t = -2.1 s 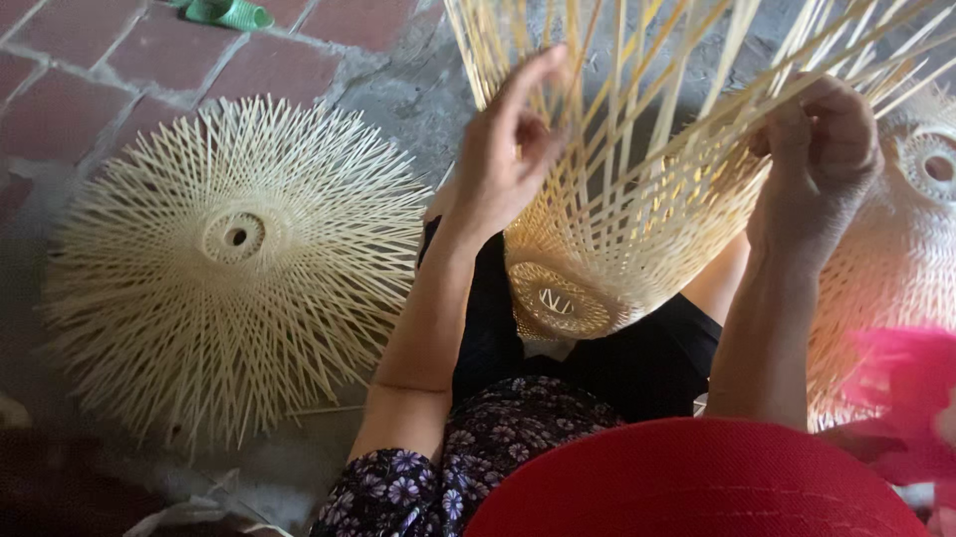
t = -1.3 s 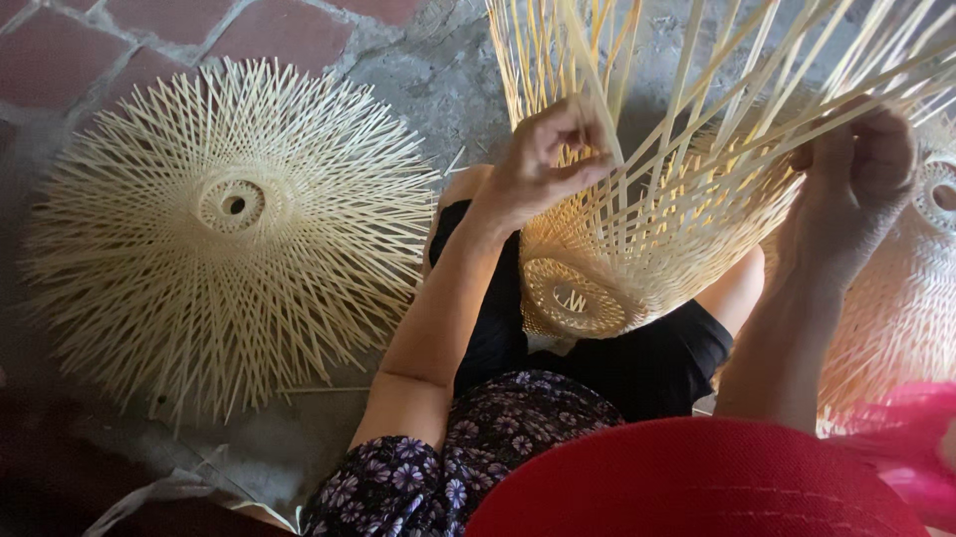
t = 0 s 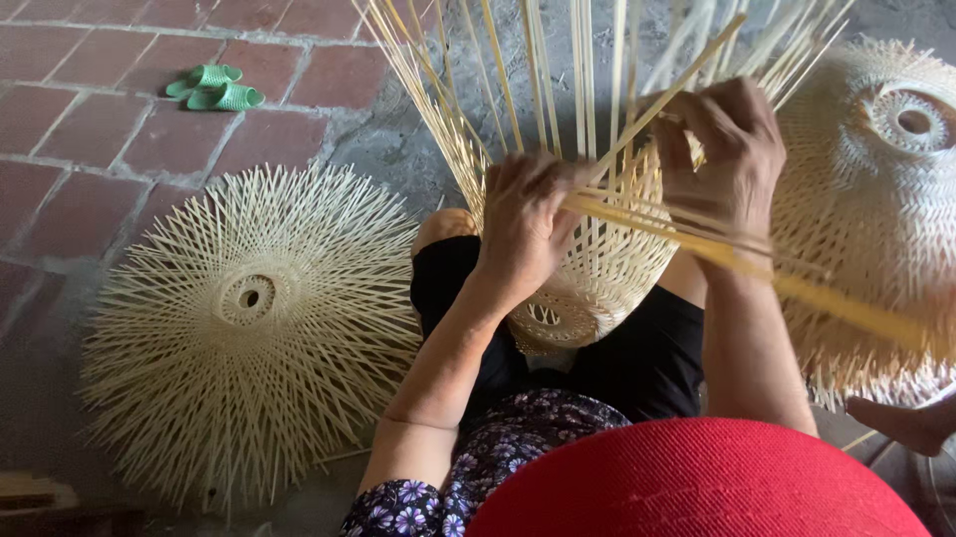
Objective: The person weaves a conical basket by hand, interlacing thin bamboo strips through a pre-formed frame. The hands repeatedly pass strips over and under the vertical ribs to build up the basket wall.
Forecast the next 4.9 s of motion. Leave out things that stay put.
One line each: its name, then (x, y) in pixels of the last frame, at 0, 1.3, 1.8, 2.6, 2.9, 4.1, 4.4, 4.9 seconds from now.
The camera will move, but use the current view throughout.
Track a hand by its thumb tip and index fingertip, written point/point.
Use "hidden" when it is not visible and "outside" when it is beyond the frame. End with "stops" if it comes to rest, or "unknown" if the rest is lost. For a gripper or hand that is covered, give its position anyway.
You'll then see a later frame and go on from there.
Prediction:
left hand: (590, 198)/(592, 169) (599, 200)/(597, 190) (586, 199)/(593, 190) (585, 194)/(578, 190) (531, 189)/(541, 165) (606, 204)/(626, 199) (612, 199)/(618, 184) (605, 193)/(612, 171)
right hand: (663, 111)/(666, 114) (728, 112)/(657, 131) (626, 95)/(636, 77) (636, 141)/(642, 129) (619, 106)/(602, 105) (673, 150)/(678, 129) (690, 167)/(700, 146) (666, 109)/(688, 105)

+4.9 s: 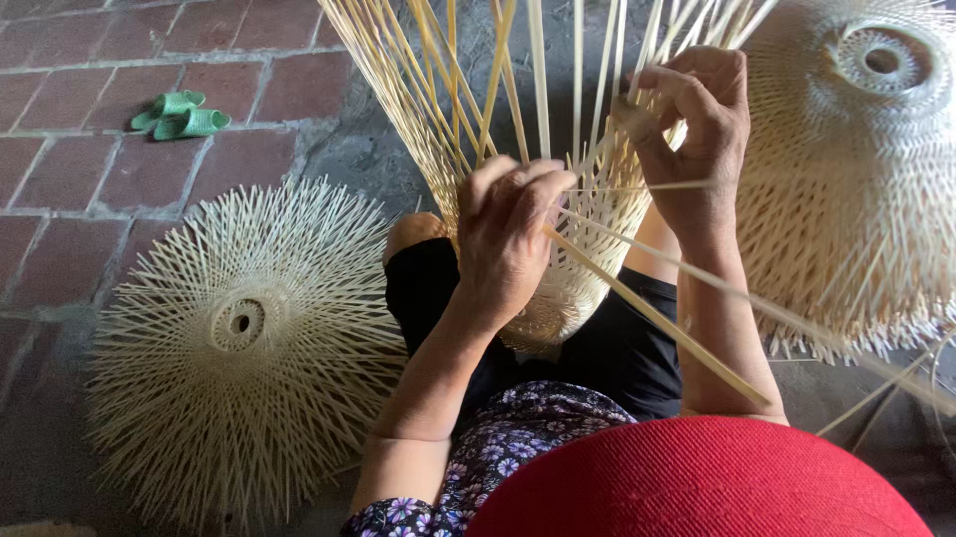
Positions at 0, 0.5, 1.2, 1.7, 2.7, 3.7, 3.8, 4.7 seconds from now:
left hand: (567, 191)/(567, 171) (571, 204)/(555, 159) (568, 202)/(560, 193) (560, 190)/(545, 180) (554, 182)/(540, 173) (628, 101)/(634, 37) (629, 112)/(637, 64) (538, 132)/(505, 63)
right hand: (619, 99)/(639, 93) (627, 104)/(650, 107) (605, 91)/(615, 73) (637, 156)/(641, 145) (609, 139)/(621, 118) (632, 110)/(631, 107) (631, 98)/(639, 112) (673, 93)/(686, 77)

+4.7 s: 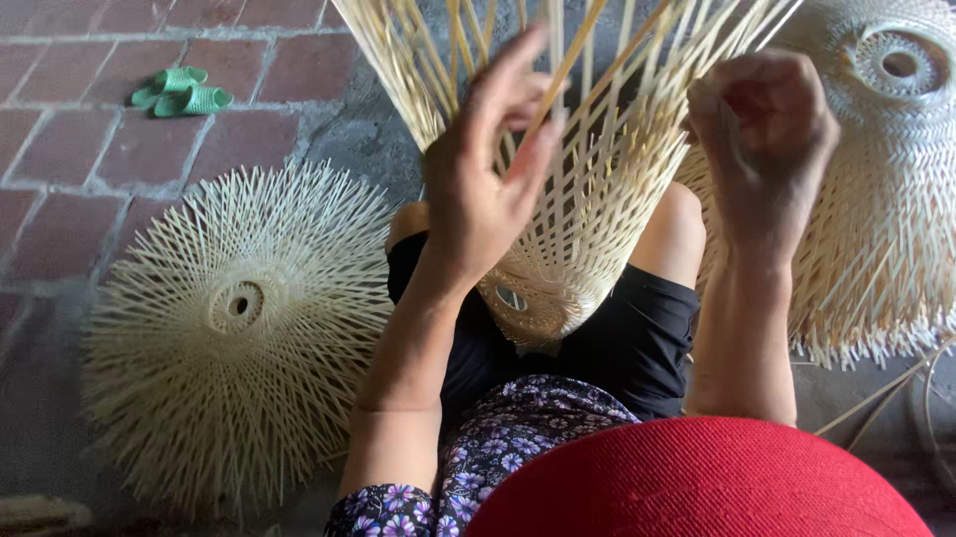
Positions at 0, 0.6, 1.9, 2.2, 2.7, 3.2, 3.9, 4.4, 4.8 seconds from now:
partly woven conical bamboo basket: (568, 201) (549, 213) (557, 205) (564, 205) (574, 210) (563, 212) (573, 210) (542, 203) (544, 211)
left hand: (555, 124)/(526, 51) (535, 177)/(499, 162) (536, 188)/(533, 161) (541, 193)/(539, 164) (566, 170)/(558, 153) (641, 109)/(645, 75) (614, 116)/(624, 85) (466, 141)/(419, 92) (473, 149)/(465, 152)
right hand: (695, 90)/(709, 74) (608, 103)/(622, 86) (693, 77)/(701, 86) (664, 76)/(657, 73) (677, 94)/(699, 58) (656, 120)/(671, 126) (664, 110)/(671, 75) (652, 130)/(654, 130) (572, 90)/(583, 84)

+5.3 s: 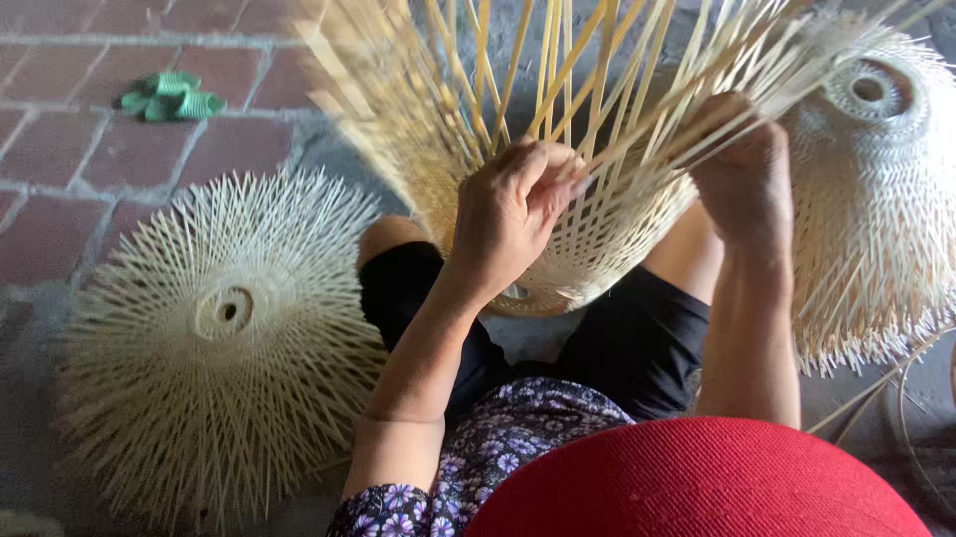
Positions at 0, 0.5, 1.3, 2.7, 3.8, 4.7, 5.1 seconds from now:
partly woven conical bamboo basket: (560, 194) (561, 192) (546, 204) (553, 297) (572, 250) (566, 262) (569, 258)
left hand: (574, 181)/(569, 161) (572, 192)/(562, 160) (592, 199)/(585, 184) (516, 214)/(503, 207) (584, 237)/(583, 224) (611, 268)/(602, 242) (608, 258)/(596, 237)
right hand: (680, 124)/(677, 133) (674, 142)/(677, 124) (718, 133)/(731, 94) (625, 347)/(624, 336) (661, 265)/(676, 261) (650, 221)/(663, 217) (685, 236)/(695, 225)

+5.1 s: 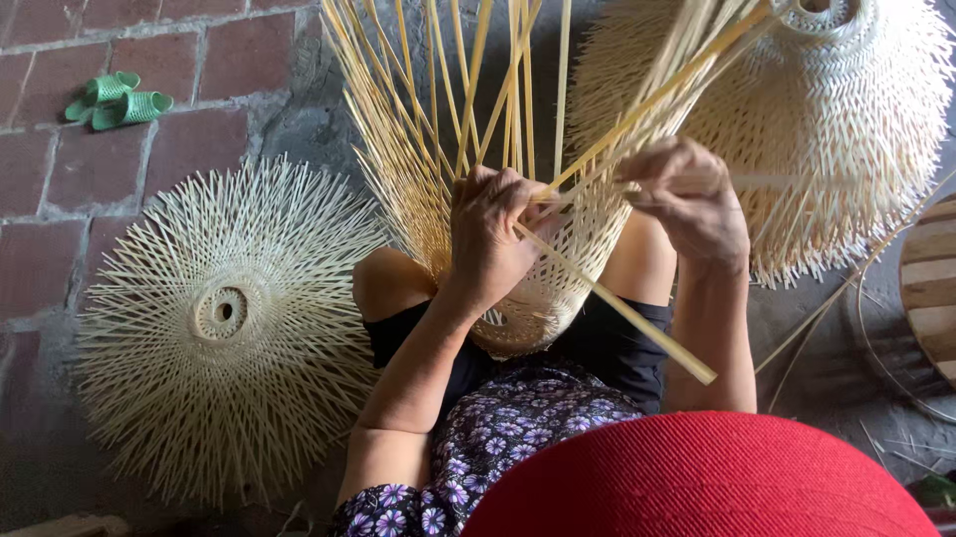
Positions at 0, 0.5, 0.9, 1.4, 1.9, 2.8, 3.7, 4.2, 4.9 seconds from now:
left hand: (565, 223)/(549, 204) (562, 226)/(555, 208) (563, 214)/(559, 205) (555, 206)/(543, 187) (557, 193)/(535, 183) (521, 176)/(504, 145) (545, 193)/(528, 174) (533, 188)/(517, 172) (527, 190)/(519, 182)
right hand: (638, 193)/(648, 180) (596, 133)/(599, 117) (567, 151)/(574, 117) (606, 147)/(609, 122) (585, 119)/(596, 110) (586, 115)/(604, 88) (576, 128)/(577, 128) (600, 144)/(602, 132) (515, 128)/(521, 121)

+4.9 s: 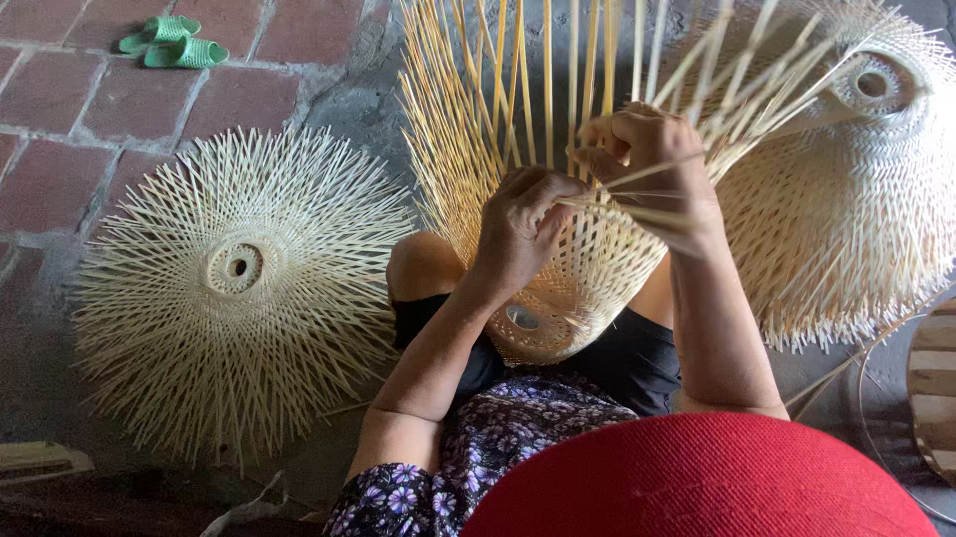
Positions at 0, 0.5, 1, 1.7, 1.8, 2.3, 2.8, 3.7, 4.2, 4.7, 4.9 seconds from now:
left hand: (583, 204)/(579, 194) (581, 193)/(570, 189) (573, 196)/(574, 186) (570, 183)/(563, 165) (538, 165)/(521, 135) (515, 182)/(507, 182) (592, 202)/(579, 173) (615, 217)/(606, 145) (616, 203)/(613, 187) (612, 213)/(615, 195) (611, 216)/(617, 198)
right hand: (583, 145)/(588, 140) (614, 110)/(629, 109) (593, 130)/(602, 121) (613, 127)/(628, 115) (607, 123)/(624, 117) (659, 116)/(670, 136) (688, 129)/(697, 120) (694, 169)/(708, 156) (682, 161)/(687, 151) (638, 121)/(654, 127) (623, 144)/(631, 128)

